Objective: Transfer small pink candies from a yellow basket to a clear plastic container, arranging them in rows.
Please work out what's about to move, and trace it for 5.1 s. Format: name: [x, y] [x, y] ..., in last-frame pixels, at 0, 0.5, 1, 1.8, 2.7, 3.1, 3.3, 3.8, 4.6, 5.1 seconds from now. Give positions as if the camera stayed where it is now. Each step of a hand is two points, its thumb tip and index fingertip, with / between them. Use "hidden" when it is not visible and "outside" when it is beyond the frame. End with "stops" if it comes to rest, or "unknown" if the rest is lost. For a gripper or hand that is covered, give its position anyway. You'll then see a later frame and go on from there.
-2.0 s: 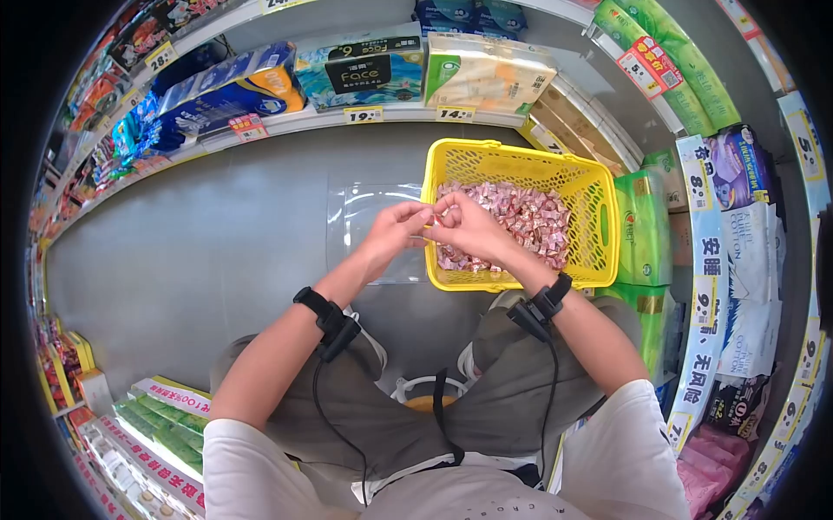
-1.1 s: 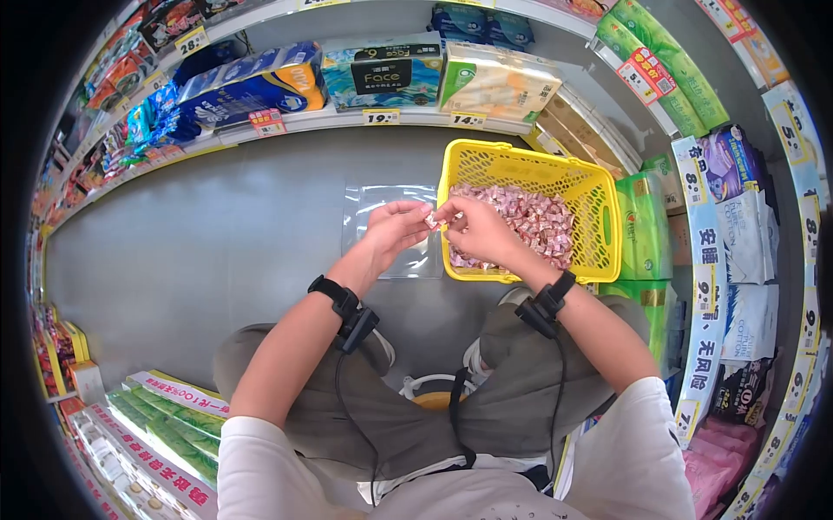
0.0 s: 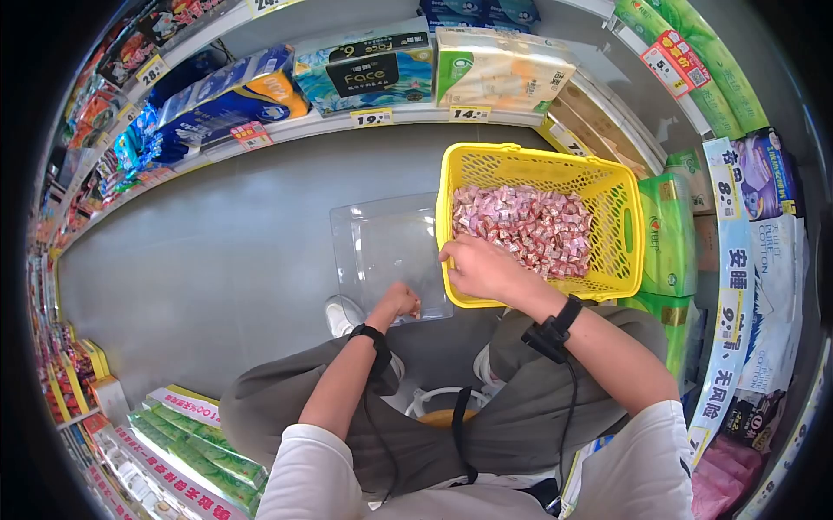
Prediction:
small pink wrapped candy: [416, 309] [425, 240] [426, 207] [429, 208] [414, 181] stops
small pink wrapped candy: hidden hidden hidden hidden [442, 174] [382, 136] [360, 132] [386, 176] [410, 187] [413, 184]
left hand: [417, 304]/[418, 301] [426, 233]/[422, 233] [426, 213]/[420, 208] [426, 224]/[421, 208] [416, 215]/[417, 212] [408, 195]/[421, 201] [415, 194]/[425, 197] [409, 212]/[409, 215] [415, 218]/[411, 218] [420, 224]/[417, 220]
right hand: [456, 267]/[450, 255] [463, 261]/[461, 258] [478, 235]/[476, 234] [471, 238]/[461, 226] [458, 216]/[455, 210] [444, 187]/[445, 185] [424, 201]/[429, 198] [455, 193]/[455, 200] [477, 239]/[471, 231] [475, 233]/[469, 227]

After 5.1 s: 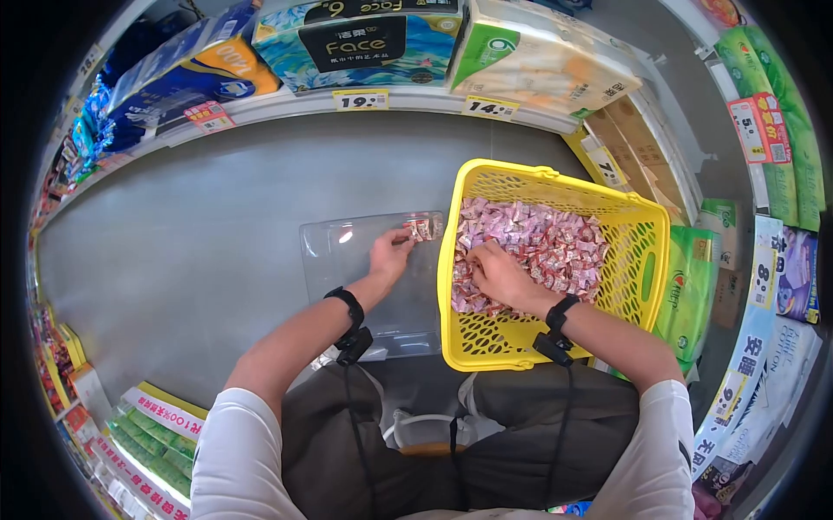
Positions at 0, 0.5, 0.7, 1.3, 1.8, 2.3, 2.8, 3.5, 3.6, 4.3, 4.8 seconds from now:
clear plastic container: [371, 285] [371, 285] [371, 285] [367, 271] stops
small pink wrapped candy: [415, 230] [401, 221] stops
small pink wrapped candy: hidden hidden hidden [471, 244] [436, 275] [420, 266] [393, 242] [391, 234] [388, 234] [389, 218] [393, 216]
left hand: [411, 237]/[408, 231] [404, 245]/[407, 232] [398, 253]/[399, 239] [385, 289]/[349, 240] [373, 291]/[352, 236] [393, 239]/[411, 240] [390, 235]/[396, 233] [389, 228]/[390, 229] [387, 228]/[387, 227] [385, 238]/[382, 211] [385, 240]/[387, 211]
right hand: [480, 266]/[474, 256] [461, 265]/[458, 234] [459, 266]/[457, 239] [467, 247]/[468, 245] [446, 265]/[446, 243] [426, 270]/[426, 247] [425, 294]/[423, 270] [442, 372]/[432, 356] [439, 384]/[419, 369] [441, 372]/[420, 353] [450, 315]/[453, 315]

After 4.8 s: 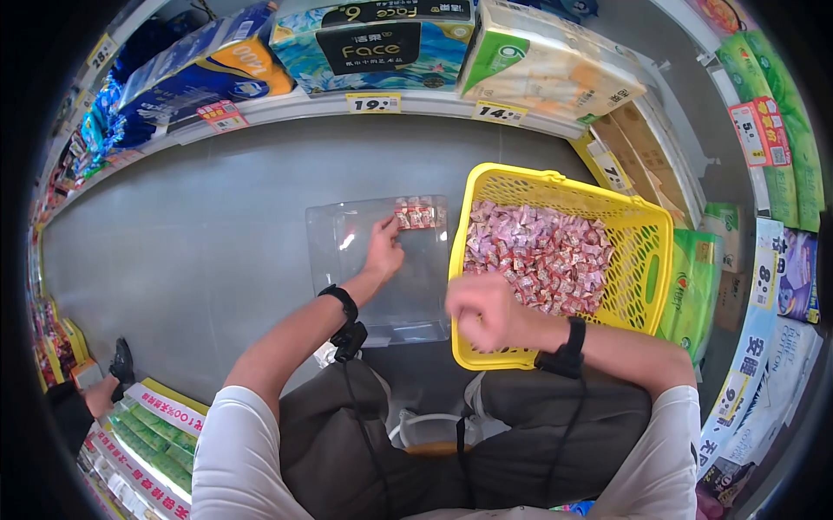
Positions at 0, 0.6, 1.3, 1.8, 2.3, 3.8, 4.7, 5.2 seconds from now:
small pink wrapped candy: hidden hidden hidden hidden [468, 293] [431, 216] [391, 221] [390, 223]
left hand: [395, 241]/[397, 213] [397, 248]/[403, 218] [393, 243]/[399, 222] [401, 238]/[408, 228] [402, 240]/[411, 231] [429, 210]/[434, 201] [388, 226]/[381, 216] [382, 239]/[380, 221]
right hand: [461, 311]/[464, 311] [476, 289]/[465, 266] [461, 278]/[459, 275] [465, 297]/[466, 285] [470, 302]/[468, 286] [461, 243]/[456, 220] [468, 256]/[467, 258] [485, 272]/[484, 262]

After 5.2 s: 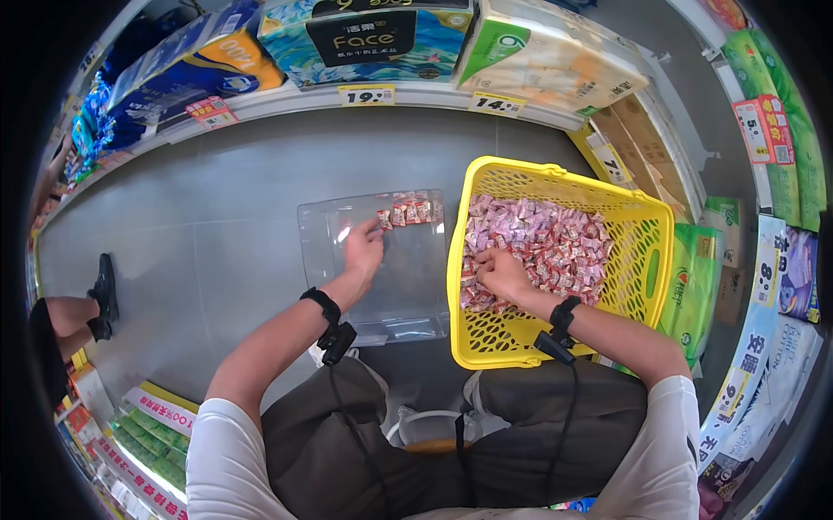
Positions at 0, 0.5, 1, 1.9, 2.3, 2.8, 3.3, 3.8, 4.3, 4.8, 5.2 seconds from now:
small pink wrapped candy: hidden hidden hidden [477, 265] [461, 262] [436, 253] [439, 245] [370, 224] [374, 219] [376, 218] [373, 212]
left hand: [377, 235]/[375, 216] [385, 234]/[384, 214] [388, 237]/[389, 212] [396, 230]/[403, 225] [428, 239]/[430, 242] [425, 247]/[434, 241] [433, 247]/[441, 240] [374, 222]/[372, 219] [375, 220]/[371, 217] [371, 229]/[366, 227] [374, 229]/[364, 220]
right hand: [483, 268]/[482, 257] [488, 280]/[482, 256] [490, 276]/[482, 257] [468, 279]/[479, 277] [456, 265]/[461, 254] [445, 254]/[450, 249] [450, 252]/[449, 248] [479, 239]/[476, 234] [485, 253]/[481, 249] [487, 264]/[485, 256] [488, 269]/[479, 251]

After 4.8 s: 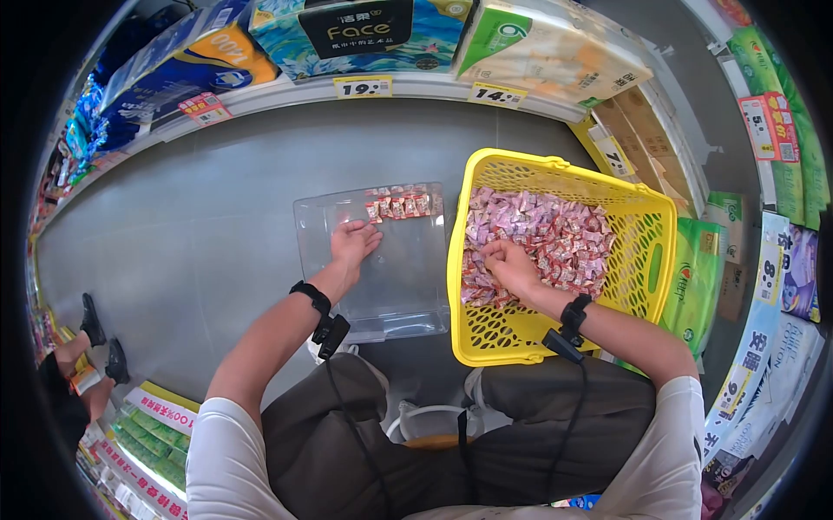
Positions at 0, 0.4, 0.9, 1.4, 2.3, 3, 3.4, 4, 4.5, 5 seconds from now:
small pink wrapped candy: hidden hidden hidden [470, 259] [424, 244] [363, 215] [356, 225] [357, 216] [359, 207] [362, 210]
left hand: [369, 223]/[364, 221] [372, 223]/[361, 214] [376, 233]/[373, 226] [386, 231]/[388, 227] [409, 225]/[425, 223] [364, 209]/[360, 209] [354, 220]/[350, 213] [356, 231]/[344, 216] [360, 235]/[356, 213] [363, 235]/[359, 203]
right hand: [488, 258]/[485, 250] [489, 263]/[479, 245] [479, 276]/[458, 252] [476, 263]/[469, 246] [445, 241]/[457, 251] [487, 205]/[486, 222] [495, 232]/[496, 246] [487, 241]/[489, 254] [484, 242]/[488, 256] [484, 263]/[478, 256]

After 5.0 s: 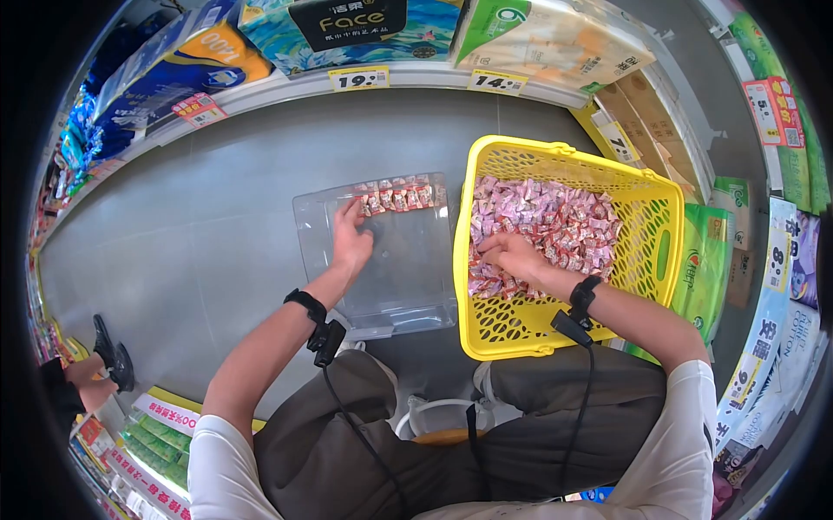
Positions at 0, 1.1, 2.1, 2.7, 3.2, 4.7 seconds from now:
small pink wrapped candy: hidden hidden [450, 255] [440, 257] [437, 242] [348, 212]
left hand: [365, 230]/[360, 198] [377, 229]/[381, 219] [426, 253]/[435, 250] [429, 251]/[434, 249] [422, 239]/[431, 240] [351, 231]/[336, 213]
right hand: [490, 254]/[484, 247] [465, 259]/[463, 263] [446, 260]/[444, 244] [454, 248]/[460, 253] [455, 242]/[464, 247] [464, 238]/[469, 255]

